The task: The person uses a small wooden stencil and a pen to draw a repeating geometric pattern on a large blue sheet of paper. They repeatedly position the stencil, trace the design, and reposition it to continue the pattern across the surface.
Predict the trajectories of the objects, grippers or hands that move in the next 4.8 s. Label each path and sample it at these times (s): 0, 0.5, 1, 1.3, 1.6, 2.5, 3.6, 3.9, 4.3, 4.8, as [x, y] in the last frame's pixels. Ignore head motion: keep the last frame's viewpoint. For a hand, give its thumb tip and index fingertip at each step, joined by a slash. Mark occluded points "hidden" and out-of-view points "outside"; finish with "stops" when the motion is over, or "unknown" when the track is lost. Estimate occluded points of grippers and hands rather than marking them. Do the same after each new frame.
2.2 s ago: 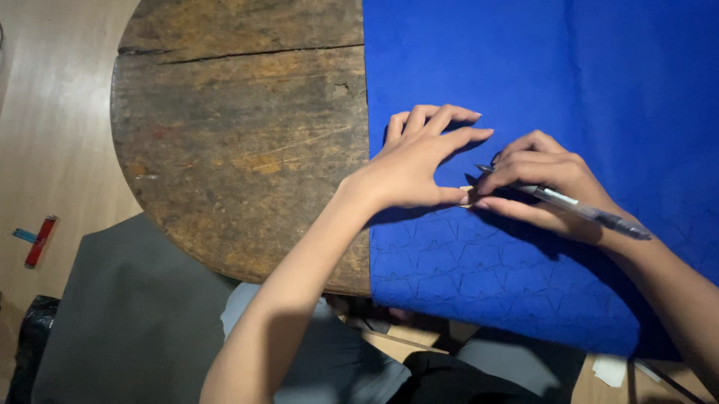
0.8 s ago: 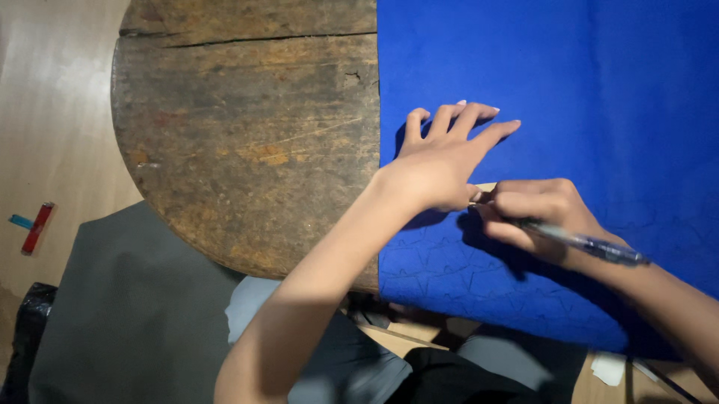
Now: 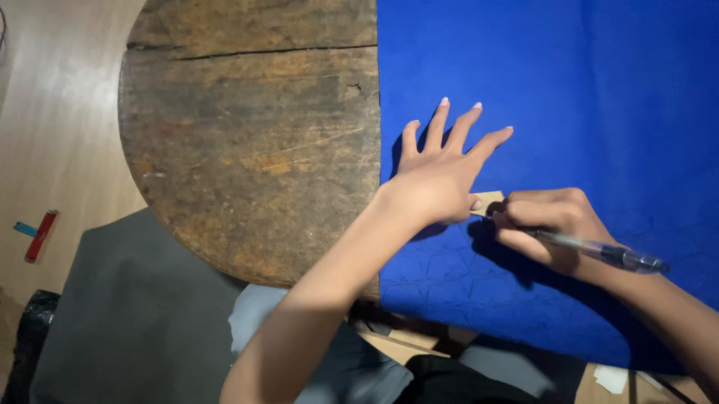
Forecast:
clear and black pen: [575, 242] [581, 244] [588, 235] [586, 235] [585, 238] [593, 234] [599, 236] [603, 232] [619, 240] [627, 192]
left hand: [465, 197]/[506, 131] [466, 198]/[504, 132] [469, 198]/[505, 131] [468, 199]/[506, 129] [466, 200]/[505, 130] [463, 199]/[492, 204] [473, 203]/[492, 206] [474, 201]/[492, 206] [476, 200]/[495, 200] [490, 225]/[496, 223]
right hand: [494, 229]/[512, 238] [499, 230]/[517, 237] [501, 206]/[538, 229] [500, 206]/[535, 230] [499, 208]/[535, 232] [505, 208]/[535, 232] [512, 214]/[546, 231] [520, 213]/[533, 227] [545, 203]/[529, 196] [534, 166]/[557, 182]

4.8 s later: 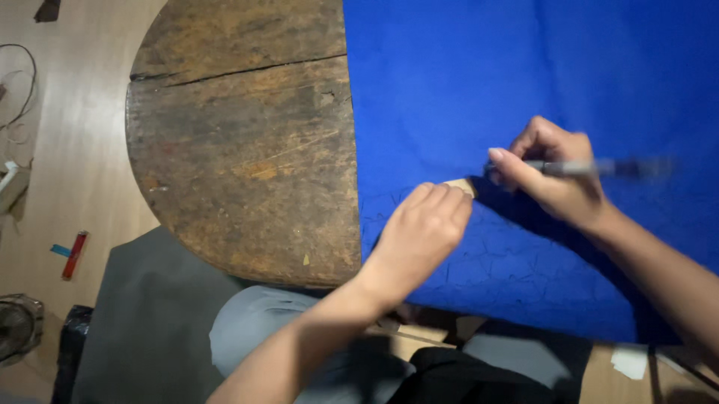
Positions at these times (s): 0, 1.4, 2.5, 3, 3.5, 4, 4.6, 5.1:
clear and black pen: [579, 168] [540, 154] [519, 156] [547, 155] [524, 173] [495, 159] [502, 161] [555, 149]
left hand: [456, 210]/[462, 209] [488, 258]/[465, 203] [490, 256]/[467, 201] [494, 258]/[468, 202] [528, 231]/[472, 199] [524, 227]/[476, 204] [521, 226]/[476, 202] [513, 242]/[478, 193]
right hand: [493, 152]/[516, 165] [464, 154]/[494, 177] [455, 170]/[490, 173] [466, 148]/[478, 158] [451, 163]/[468, 176] [427, 170]/[464, 192] [433, 170]/[474, 183] [489, 191]/[484, 155]

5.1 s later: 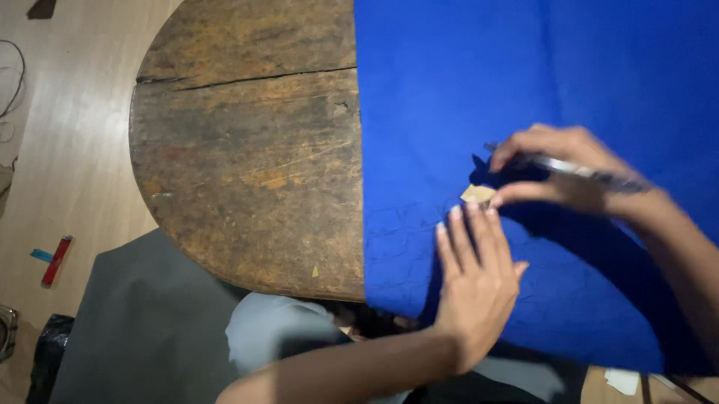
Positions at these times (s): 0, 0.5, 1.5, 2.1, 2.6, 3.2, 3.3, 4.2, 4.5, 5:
small wooden stencil: [479, 194] [444, 197] [440, 180] hidden hidden hidden hidden hidden hidden hidden
clear and black pen: [567, 168] [517, 218] [502, 218] [493, 192] [495, 198] [490, 198] [494, 200] [499, 190] [502, 186] [472, 171]
large blue sheet of paper: [541, 176] [520, 183] [498, 184] stops
left hand: [523, 258]/[491, 209] [452, 270]/[392, 222] [411, 254]/[407, 143] [414, 255]/[403, 144] [415, 257]/[402, 145] [414, 255]/[400, 146] [415, 255]/[401, 146] [415, 257]/[400, 147] [416, 257]/[397, 145] [416, 258]/[382, 143]
right hand: [501, 207]/[496, 172] [465, 206]/[453, 198] [423, 220]/[422, 206] [424, 200]/[456, 211] [426, 210]/[460, 210] [419, 205]/[447, 216] [424, 206]/[468, 207] [431, 188]/[475, 199] [432, 191]/[471, 204] [405, 176]/[430, 190]

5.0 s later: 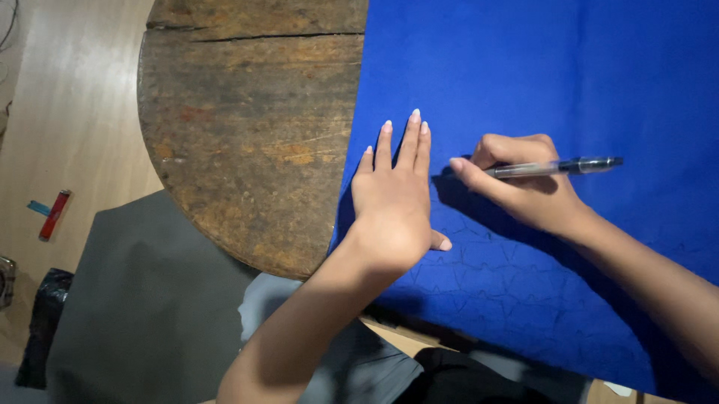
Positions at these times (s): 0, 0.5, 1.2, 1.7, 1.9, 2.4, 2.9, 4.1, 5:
small wooden stencil: hidden hidden hidden hidden hidden [518, 183] [496, 197] [486, 194] [499, 197]
clear and black pen: [535, 168] [524, 181] [545, 169] [550, 171] [589, 146] [631, 184] [593, 219] [587, 220] [589, 222]
left hand: [447, 254]/[424, 125] [448, 254]/[424, 126] [449, 253]/[424, 126] [448, 253]/[422, 126] [449, 252]/[421, 126] [443, 218]/[421, 135] [447, 173]/[437, 169] [487, 199]/[480, 186] [488, 202]/[493, 196]
right hand: [454, 166]/[480, 184] [446, 177]/[472, 190] [463, 161]/[500, 182] [470, 164]/[502, 184] [504, 136]/[538, 159] [528, 191]/[533, 176] [515, 220]/[513, 204] [517, 211]/[501, 203] outside

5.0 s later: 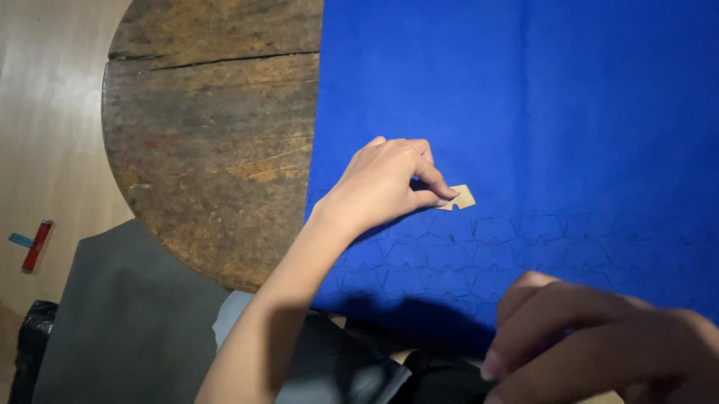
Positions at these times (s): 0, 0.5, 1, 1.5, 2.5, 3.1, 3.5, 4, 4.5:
clear and black pen: [534, 218] [534, 220] [528, 220] [525, 219] [528, 215] [539, 211] [546, 203] [544, 211] [570, 203]
left hand: [446, 204]/[451, 198] [442, 197]/[447, 195] [444, 202]/[452, 196] [440, 199]/[452, 192] [435, 197]/[447, 198] [440, 197]/[449, 194] [435, 195]/[452, 164] [435, 201]/[458, 122] [436, 197]/[447, 187]
right hand: outside [448, 221]/[487, 226] [450, 207]/[480, 222] [448, 206]/[475, 222] [455, 212]/[496, 219] [460, 206]/[499, 217] [467, 191]/[511, 209] [466, 196]/[510, 213] [495, 178]/[497, 189]

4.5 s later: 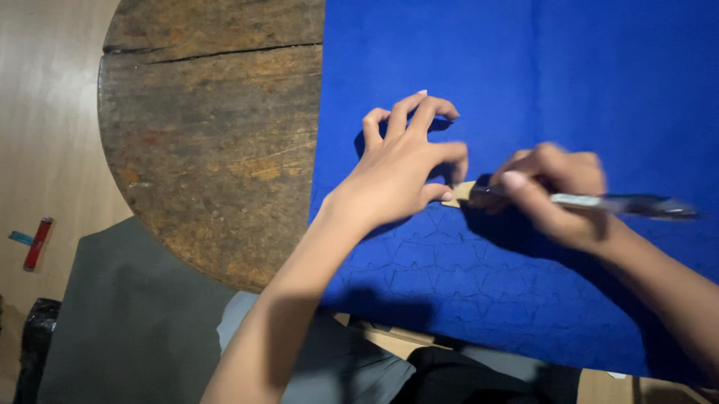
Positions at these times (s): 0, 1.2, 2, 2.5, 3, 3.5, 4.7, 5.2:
clear and black pen: [584, 202] [568, 204] [563, 212] [565, 213] [570, 206] [590, 172] [581, 182] [578, 177]
left hand: [443, 195]/[454, 185] [422, 211]/[455, 202] [436, 215]/[457, 198] [436, 216]/[455, 202] [434, 214]/[454, 202] [442, 211]/[453, 211] [449, 214]/[468, 199] [452, 220]/[467, 199]
right hand: [505, 176]/[507, 187] [476, 195]/[520, 211] [476, 194]/[526, 214] [478, 202]/[523, 216] [480, 198]/[532, 211] [502, 162]/[551, 187] [499, 162]/[546, 191] [500, 158]/[546, 185]

